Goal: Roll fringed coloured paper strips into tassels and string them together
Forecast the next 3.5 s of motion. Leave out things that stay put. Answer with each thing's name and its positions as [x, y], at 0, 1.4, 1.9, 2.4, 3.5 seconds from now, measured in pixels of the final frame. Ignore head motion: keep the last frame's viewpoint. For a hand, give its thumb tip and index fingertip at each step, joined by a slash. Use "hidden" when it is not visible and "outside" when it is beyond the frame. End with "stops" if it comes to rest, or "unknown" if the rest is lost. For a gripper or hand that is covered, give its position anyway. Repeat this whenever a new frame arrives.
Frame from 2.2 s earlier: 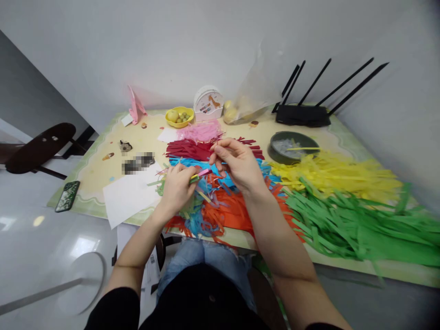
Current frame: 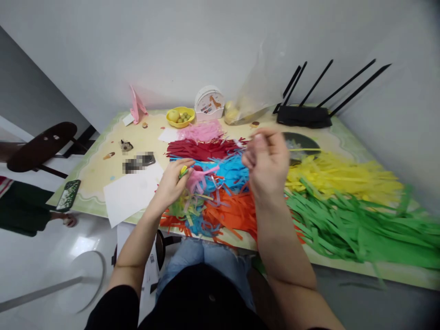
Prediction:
bunch of multicoloured paper tassels with white string: [194, 200] [192, 207] [194, 213] [196, 219] [196, 201]
left hand: [193, 169]/[198, 165] [192, 177]/[199, 171] [200, 197]/[204, 192] [204, 191]/[208, 195] [194, 174]/[195, 171]
right hand: [247, 136]/[248, 141] [200, 173]/[204, 164] unknown

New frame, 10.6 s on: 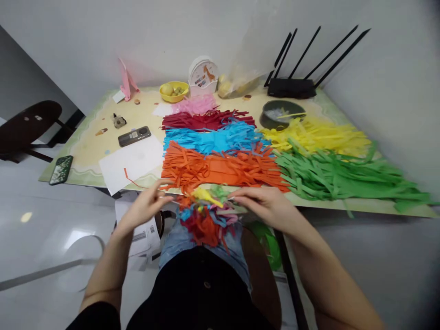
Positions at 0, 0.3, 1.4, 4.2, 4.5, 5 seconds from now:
bunch of multicoloured paper tassels with white string: [206, 216] [202, 224] [194, 223] hidden hidden hidden
left hand: [177, 201]/[178, 194] [161, 211]/[157, 218] [187, 253]/[187, 264] unknown
right hand: [229, 200]/[223, 204] [239, 210]/[232, 215] [185, 244]/[191, 255] [224, 185]/[223, 195] unknown

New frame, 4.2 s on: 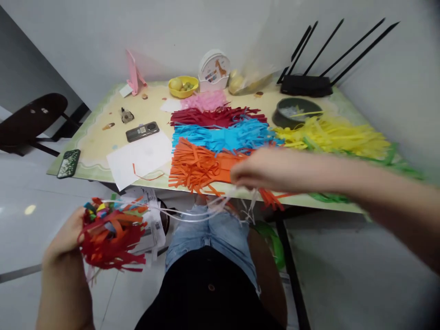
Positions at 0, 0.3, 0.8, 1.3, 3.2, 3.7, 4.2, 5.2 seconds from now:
bunch of multicoloured paper tassels with white string: hidden hidden hidden [188, 151] [191, 167] [179, 164] [171, 162] [167, 160]

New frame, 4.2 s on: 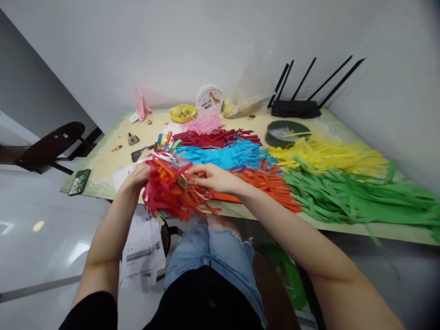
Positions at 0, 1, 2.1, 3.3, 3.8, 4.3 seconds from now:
bunch of multicoloured paper tassels with white string: [168, 182] [166, 179] [165, 169] [163, 162] stops
white cardboard packaging envelope: [142, 243] [142, 243] [144, 243] [182, 215] [209, 214] [203, 211]
left hand: [167, 162]/[165, 160] [156, 162]/[154, 163] [144, 249]/[127, 251] [157, 223]/[144, 212] [196, 198]/[184, 201] [185, 191]/[176, 191]
right hand: [188, 180]/[188, 178] [159, 174]/[159, 172] [165, 150]/[167, 143] [189, 219]/[186, 217] [219, 216]/[213, 215] [209, 215]/[210, 210]

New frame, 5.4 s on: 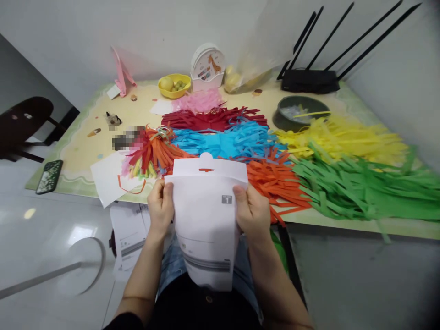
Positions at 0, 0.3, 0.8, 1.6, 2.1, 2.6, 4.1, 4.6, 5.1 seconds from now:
white cardboard packaging envelope: [208, 222] [197, 207] [199, 183] [206, 212] [206, 210] [206, 216] [205, 223] [205, 232] [206, 236]
left hand: [170, 182]/[167, 199] [154, 173]/[156, 187] [169, 185]/[172, 196] [176, 187]/[170, 182] [176, 186]/[170, 191] [178, 191]/[171, 186] [172, 193]/[168, 195] [171, 202]/[185, 208] [202, 206]/[202, 202]
right hand: [234, 186]/[236, 202] [222, 199]/[218, 204] [224, 195]/[226, 207] [233, 187]/[239, 174] [237, 188]/[242, 190] [237, 191]/[241, 182] [235, 194]/[237, 194] [234, 201]/[224, 208] [223, 204]/[215, 209]

